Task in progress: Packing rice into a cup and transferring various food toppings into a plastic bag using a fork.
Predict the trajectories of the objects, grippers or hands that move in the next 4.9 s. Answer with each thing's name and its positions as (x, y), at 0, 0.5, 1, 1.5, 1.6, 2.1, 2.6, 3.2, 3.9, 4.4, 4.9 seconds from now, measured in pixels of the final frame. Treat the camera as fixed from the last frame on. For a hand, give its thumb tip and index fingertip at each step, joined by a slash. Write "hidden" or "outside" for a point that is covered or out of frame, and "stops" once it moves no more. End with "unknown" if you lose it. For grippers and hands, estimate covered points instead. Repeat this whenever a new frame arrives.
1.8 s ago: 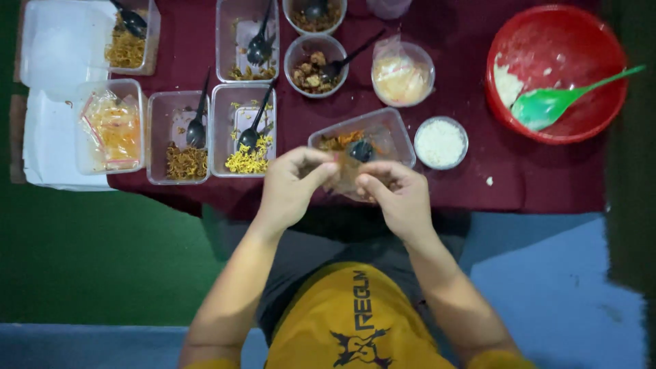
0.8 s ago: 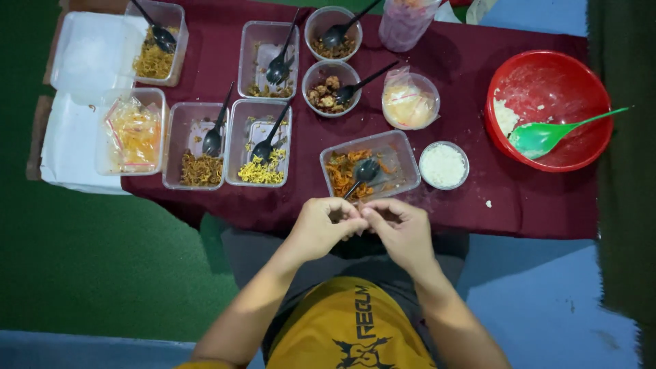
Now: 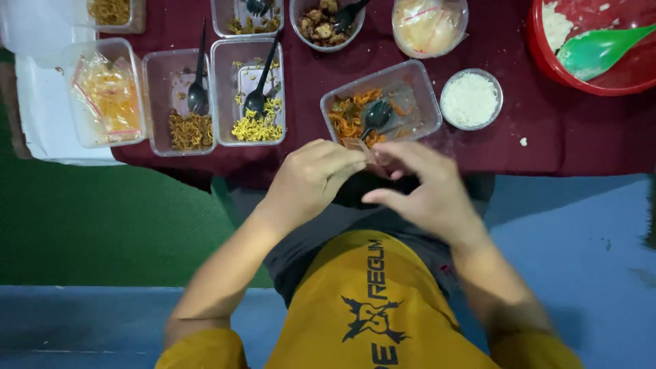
small clear zip bag (orange topping): (364, 157) (370, 148) (315, 113) (332, 109) (336, 108) (345, 107) (346, 105) (341, 101) (369, 107) (366, 108) (345, 101)
black plastic fork: (368, 129) (368, 129) (367, 117) (433, 99) (423, 90) (434, 104) (417, 117) (420, 119) (415, 102) (414, 107) (408, 102)
left hand: (362, 163)/(366, 162) (372, 166)/(375, 161) (311, 125)/(309, 127) (323, 120)/(323, 118) (324, 121)/(324, 117) (333, 118)/(334, 113) (339, 116)/(340, 113) (340, 109)/(339, 105) (368, 108)/(362, 108) (366, 108)/(363, 111) (335, 106)/(337, 107)
right hand: (360, 193)/(369, 148) (377, 156)/(375, 142) (341, 159)/(342, 158) (446, 96)/(442, 98) (434, 95)/(432, 92) (456, 100)/(449, 99) (439, 107)/(432, 106) (451, 114)/(445, 110) (431, 106)/(430, 99) (432, 108)/(426, 104) (431, 105)/(423, 99)

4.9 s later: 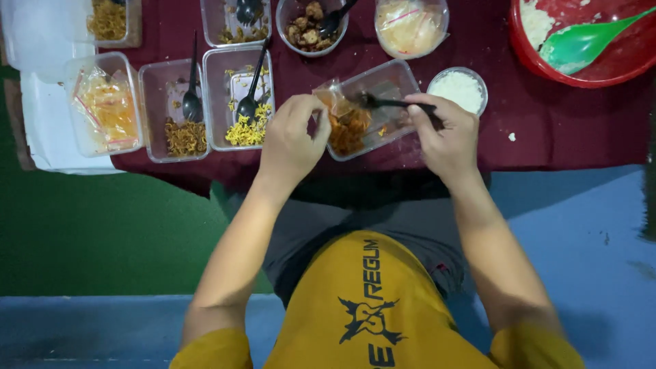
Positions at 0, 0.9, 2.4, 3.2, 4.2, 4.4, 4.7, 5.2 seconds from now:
small clear zip bag (orange topping): (333, 104) (333, 108) (356, 117) (326, 114) (359, 111) (360, 106) (358, 109) (353, 119)
black plastic fork: (395, 104) (403, 122) (391, 98) (388, 126) (427, 90) (407, 92) (414, 91) (386, 108)
left hand: (324, 109)/(325, 110) (330, 111)/(329, 110) (354, 107)/(354, 109) (323, 121)/(325, 117) (353, 113)/(353, 112) (353, 113)/(353, 121) (350, 120)/(342, 124) (353, 118)/(351, 120)
right hand: (416, 105)/(408, 100) (431, 112)/(422, 111) (407, 95)/(401, 92) (405, 120)/(395, 119) (460, 78)/(449, 79) (430, 88)/(423, 85) (444, 84)/(435, 84) (399, 105)/(397, 102)

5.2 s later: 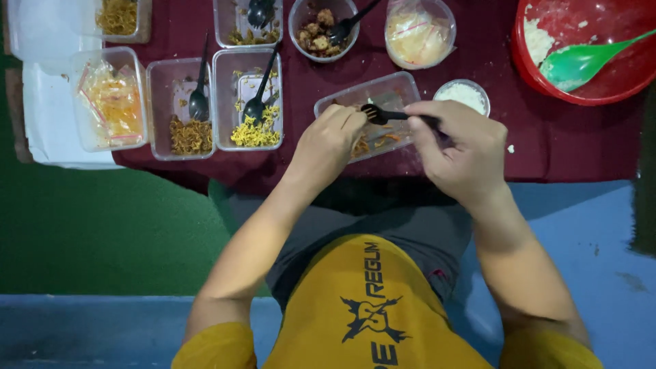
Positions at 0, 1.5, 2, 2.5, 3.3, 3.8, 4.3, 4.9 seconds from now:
small clear zip bag (orange topping): (361, 125) (346, 122) (348, 114) (367, 121) (366, 121) (359, 112) (344, 129) (333, 123)
black plastic fork: (398, 116) (391, 129) (435, 116) (413, 113) (428, 109) (412, 131) (401, 124) (395, 126)
left hand: (361, 124)/(358, 126) (342, 136)/(343, 133) (351, 117)/(347, 117) (363, 127)/(358, 127) (358, 118)/(353, 119) (354, 99)/(351, 99) (337, 127)/(335, 123) (332, 135)/(333, 132)
right hand: (410, 114)/(408, 111) (407, 120)/(400, 118) (468, 109)/(460, 108) (433, 114)/(432, 106) (461, 106)/(451, 109) (439, 125)/(436, 122) (422, 120)/(416, 118) (424, 119)/(419, 116)

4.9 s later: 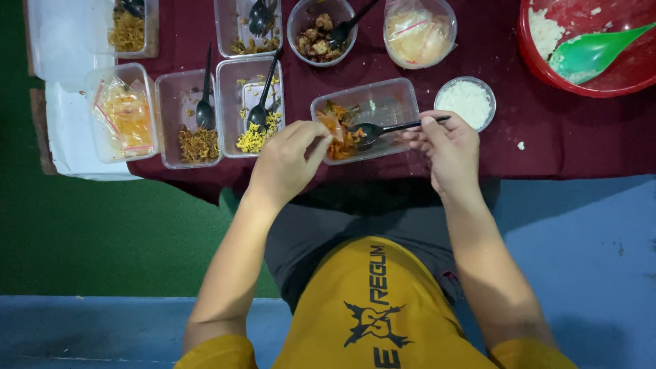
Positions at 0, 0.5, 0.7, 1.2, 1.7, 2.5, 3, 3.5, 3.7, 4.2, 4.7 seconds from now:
small clear zip bag (orange topping): (331, 127) (348, 126) (356, 127) (357, 128) (349, 135) (373, 165) (376, 180) (432, 185) (495, 159) (492, 136) (495, 142)
black plastic fork: (398, 127) (442, 110) (435, 108) (394, 120) (397, 137) (392, 136) stops
left hand: (331, 139)/(332, 136) (336, 137)/(340, 136) (353, 133)/(343, 139) (347, 133)/(344, 135) (348, 134)/(346, 131) (371, 171)/(373, 160) (376, 179)/(378, 177) (399, 177)/(389, 155) (379, 173)/(374, 157) (350, 156)/(350, 157) (323, 139)/(311, 122)
right hand: (426, 119)/(421, 116) (486, 101)/(482, 101) (476, 97)/(470, 98) (413, 122)/(411, 114) (417, 139)/(421, 132) (385, 166)/(387, 164) (380, 175)/(381, 178) (463, 168)/(459, 169) (530, 143)/(523, 143) (461, 128)/(507, 100) (426, 141)/(472, 87)

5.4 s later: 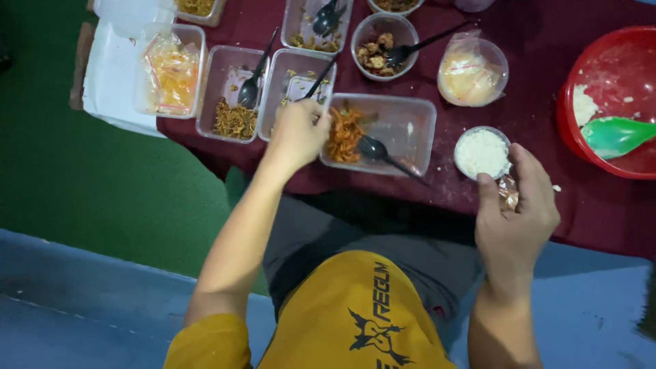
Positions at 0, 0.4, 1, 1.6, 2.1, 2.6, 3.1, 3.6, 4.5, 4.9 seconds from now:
black plastic fork: (391, 161) (310, 19) (268, 3) (277, 2) stops
clear rectangular tub of orange shredded topping: (378, 134) (285, 29) (253, 12) stops
clear rectangular tub of brown fried topping: (233, 94) (233, 94) (233, 94) (233, 94) (233, 97) (231, 103) (232, 128) (243, 171) (403, 146) (403, 146)
black plastic fork: (256, 75) (256, 75) (256, 75) (256, 75) (259, 79) (256, 86) (254, 107) (276, 166) (424, 170) (424, 170)
small clear zip bag (empty): hidden hidden hidden hidden hidden hidden hidden hidden (469, 197) (417, 194)
left hand: (327, 116)/(328, 122) (231, 57)/(226, 51) (233, 24)/(220, 22) (204, 67)/(207, 83) (230, 134)/(223, 146) (224, 142)/(211, 145) (221, 166)/(207, 169) (211, 208)/(191, 209) (358, 141)/(343, 122) (392, 191)/(391, 185)
right hand: (487, 173)/(515, 148) (408, 168)/(425, 141) (384, 181)/(399, 150) (384, 176)/(398, 147) (389, 178)/(406, 152) (418, 176)/(439, 151) (427, 175)/(450, 150) (487, 106)/(480, 94) (496, 196)/(503, 194) (445, 192)/(447, 189)

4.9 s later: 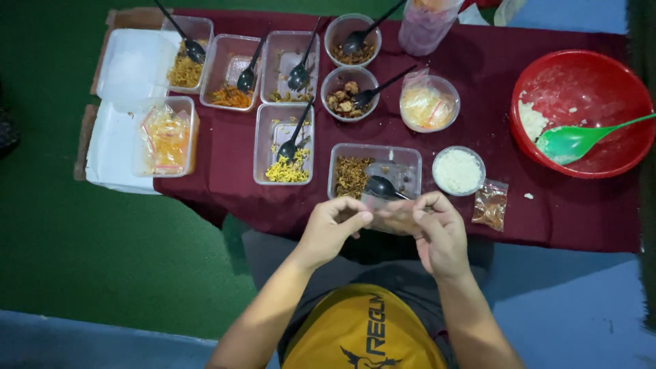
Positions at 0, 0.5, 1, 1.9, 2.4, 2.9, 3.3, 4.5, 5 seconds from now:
small clear zip bag (empty): (393, 216) (400, 217) (396, 228) (375, 227) (388, 231) (373, 210) (354, 195) (347, 158) (351, 157)
left hand: (370, 217)/(369, 211) (387, 227)/(389, 222) (387, 234)/(388, 240) (373, 227)/(378, 227) (390, 246)/(388, 246) (367, 224)/(362, 223) (350, 210)/(346, 208) (338, 174)/(339, 170) (345, 175)/(346, 171)
right hand: (416, 211)/(417, 209) (384, 228)/(395, 224) (395, 227)/(394, 225) (389, 234)/(381, 226) (390, 238)/(387, 230) (423, 203)/(443, 187) (411, 210)/(421, 196) (423, 187)/(417, 182) (415, 189)/(408, 184)

